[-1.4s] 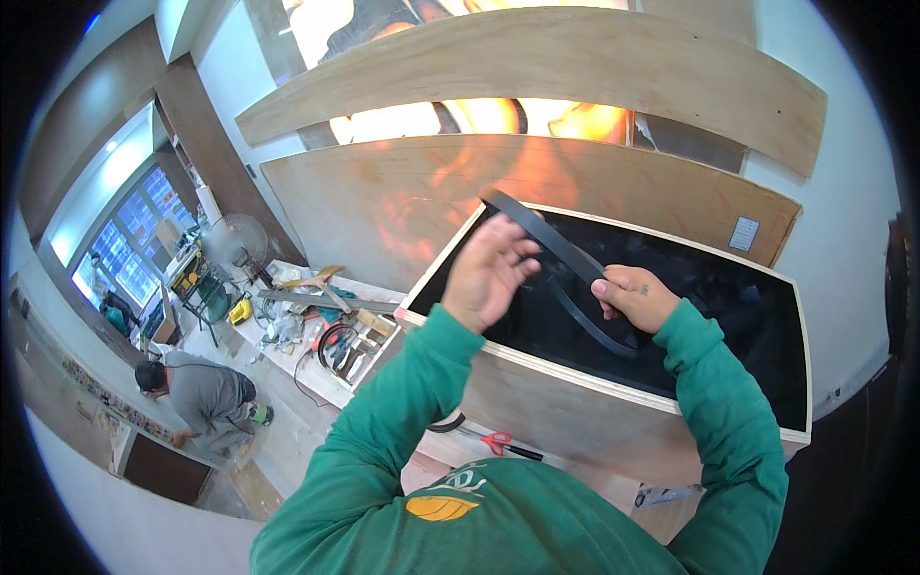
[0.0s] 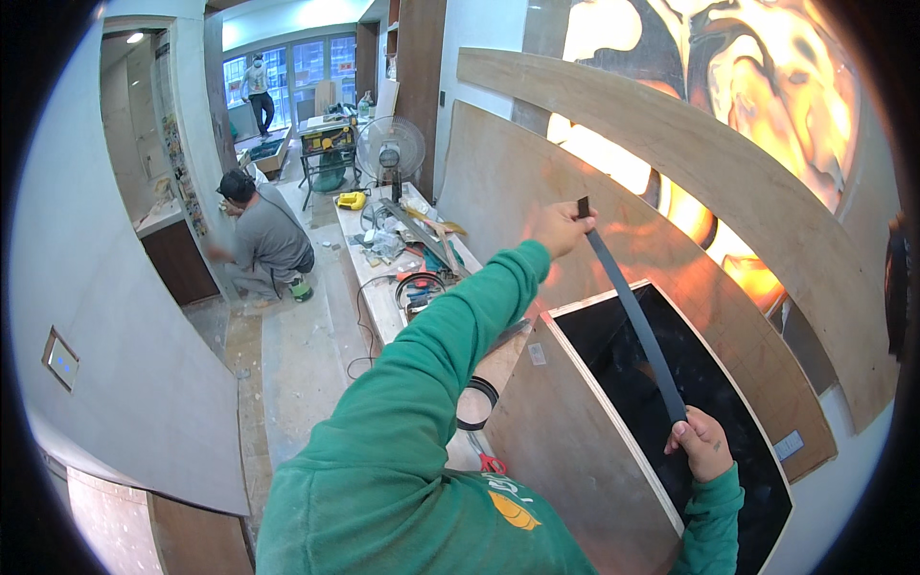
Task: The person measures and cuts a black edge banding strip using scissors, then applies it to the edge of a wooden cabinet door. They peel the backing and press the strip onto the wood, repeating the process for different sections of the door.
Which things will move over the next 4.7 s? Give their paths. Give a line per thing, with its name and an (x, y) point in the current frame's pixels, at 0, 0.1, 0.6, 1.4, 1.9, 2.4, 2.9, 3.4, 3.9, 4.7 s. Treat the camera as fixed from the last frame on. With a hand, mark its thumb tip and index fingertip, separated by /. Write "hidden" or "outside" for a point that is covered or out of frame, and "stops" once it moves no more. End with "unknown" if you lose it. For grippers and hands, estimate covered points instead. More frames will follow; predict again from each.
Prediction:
long black edge banding strip: (637, 319) (635, 323) (626, 323) (630, 344) (587, 359) (672, 193) (710, 169) (708, 254) (652, 278) (593, 296)
black edge banding strip with curled tip: hidden hidden hidden (701, 375) (750, 441) (715, 404) (691, 449) (661, 432) (687, 393) (684, 403)
left hand: (592, 223)/(592, 218) (585, 225)/(585, 218) (569, 221)/(568, 218) (541, 326)/(538, 321) (471, 235)/(473, 254) (561, 235)/(566, 253) (723, 301)/(723, 323) (723, 371)/(734, 351) (607, 177)/(609, 168) (433, 102)/(436, 97)
right hand: (678, 424)/(675, 435) (675, 425)/(673, 437) (672, 431)/(671, 447) (685, 437)/(696, 434) (800, 395)/(802, 385) (744, 393)/(744, 397) (700, 408)/(696, 401) (698, 409)/(687, 424) (684, 429)/(678, 449) (686, 442)/(685, 459)

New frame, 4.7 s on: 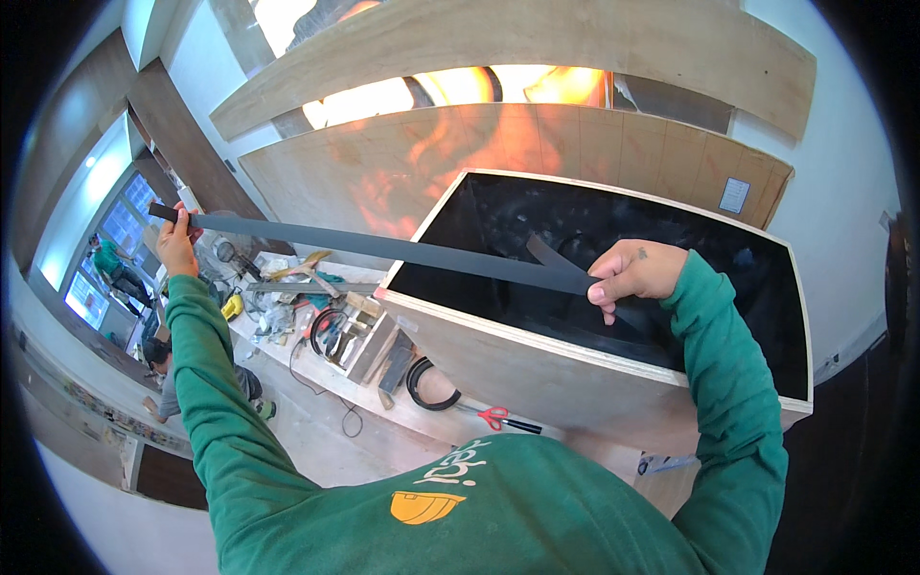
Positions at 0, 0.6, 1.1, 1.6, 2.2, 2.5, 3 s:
long black edge banding strip: (388, 249) (425, 207) (445, 259) (545, 297) (557, 345) (549, 363) (575, 370)
black edge banding strip with curled tip: (561, 263) (638, 229) (624, 267) (616, 240) (624, 232) stops
left hand: (182, 209)/(183, 202) (186, 108)/(197, 99) (437, 96)/(448, 103) (554, 221)/(531, 223) (594, 301)/(578, 300) (589, 317)/(575, 313) (591, 343)/(573, 334)
right hand: (594, 298)/(612, 310) (622, 217)/(643, 246) (607, 253)/(635, 266) (609, 265)/(641, 272) (617, 253)/(644, 266) (613, 256)/(639, 267) (619, 251)/(638, 266)

